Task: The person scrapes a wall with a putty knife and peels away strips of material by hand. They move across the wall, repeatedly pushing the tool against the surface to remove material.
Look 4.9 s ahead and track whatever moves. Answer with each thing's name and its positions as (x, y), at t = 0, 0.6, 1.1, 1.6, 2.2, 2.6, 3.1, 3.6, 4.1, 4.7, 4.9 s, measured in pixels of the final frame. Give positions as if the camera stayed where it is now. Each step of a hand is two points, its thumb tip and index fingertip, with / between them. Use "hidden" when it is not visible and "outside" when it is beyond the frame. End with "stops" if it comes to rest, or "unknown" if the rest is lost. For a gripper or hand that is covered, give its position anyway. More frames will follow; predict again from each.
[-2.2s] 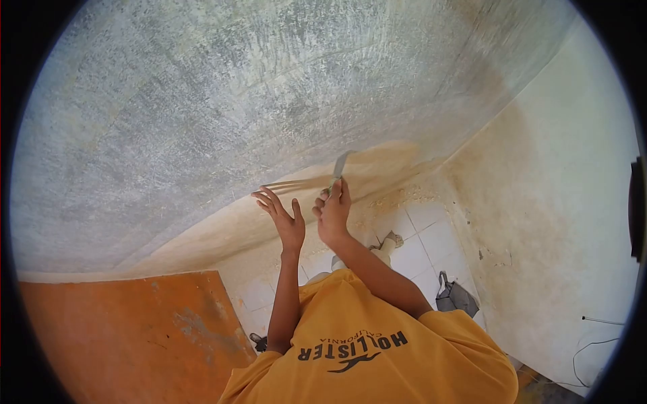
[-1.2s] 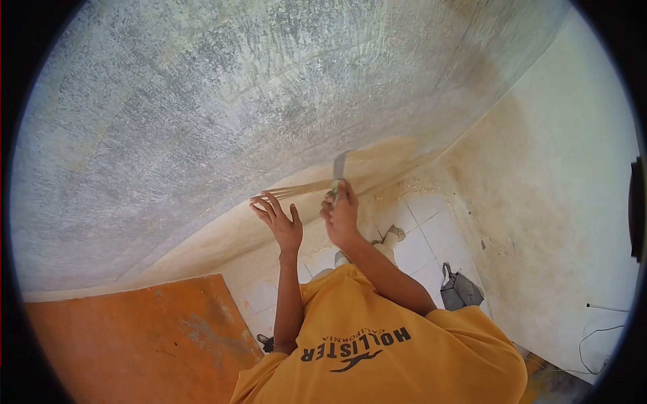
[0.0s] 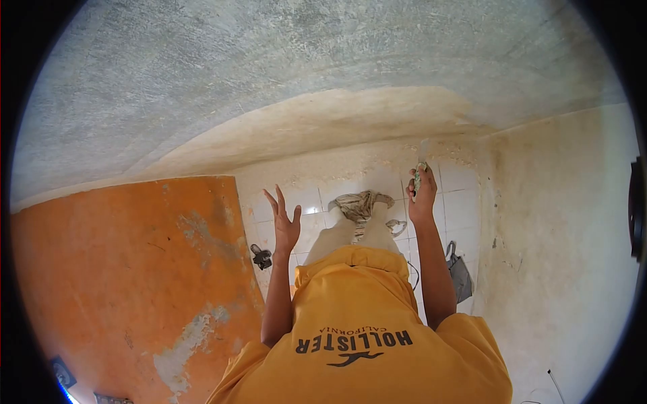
metal putty knife with greenish handle: (421, 167) (369, 171) (330, 118) (312, 120) (337, 116) (308, 119) (321, 115) (332, 116) (322, 116) stops
left hand: (298, 206)/(277, 184) (256, 175)/(236, 150) (241, 125)/(208, 105) (268, 109)/(214, 100) (271, 111)/(217, 100) (274, 109)/(217, 101) unknown
right hand: (421, 168)/(418, 165) (370, 174)/(371, 162) (325, 118)/(319, 120) (312, 124)/(305, 127) (338, 114)/(331, 115) (305, 121)/(299, 124) (312, 119)/(308, 119) (324, 116)/(319, 118) (316, 118)/(312, 116) (309, 120)/(303, 123) (309, 121)/(303, 124)

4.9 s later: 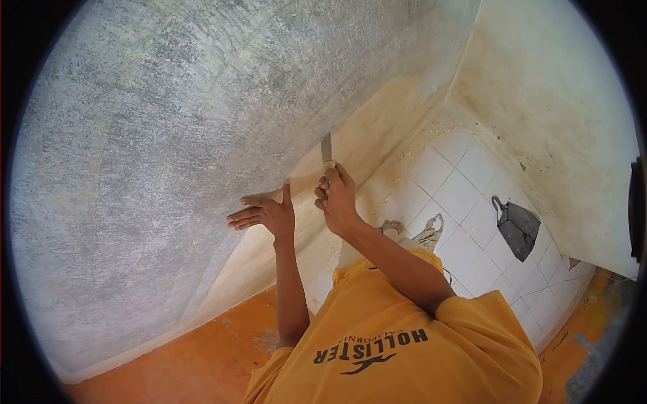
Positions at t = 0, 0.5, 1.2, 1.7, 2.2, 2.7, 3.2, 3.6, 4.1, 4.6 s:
right hand: (324, 169)/(322, 174) (331, 163)/(329, 168) (332, 161)/(330, 167) (328, 165)/(325, 171) (328, 166)/(325, 172) (332, 164)/(329, 167) (336, 160)/(334, 165) (331, 163)/(327, 167) (332, 162)/(331, 166) (337, 161)/(336, 165)

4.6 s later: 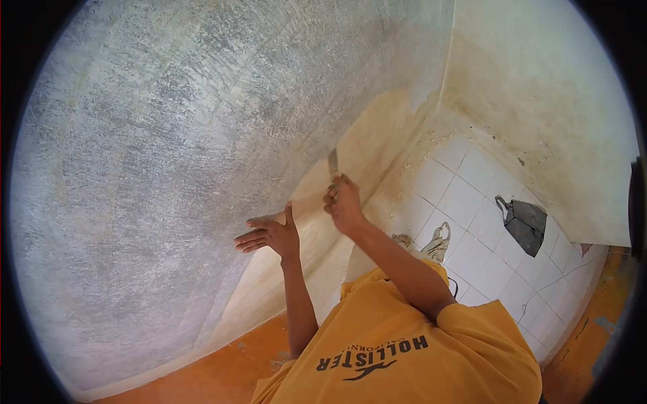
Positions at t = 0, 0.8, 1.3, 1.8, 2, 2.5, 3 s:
metal putty knife with greenish handle: (335, 175) (335, 173) (332, 174) (336, 172) (339, 171) (346, 159) (348, 152)
right hand: (332, 179)/(331, 184) (332, 176)/(332, 180) (332, 179)/(330, 182) (335, 175)/(334, 179) (335, 173)/(334, 178) (343, 165)/(340, 170) (350, 153)/(347, 158)

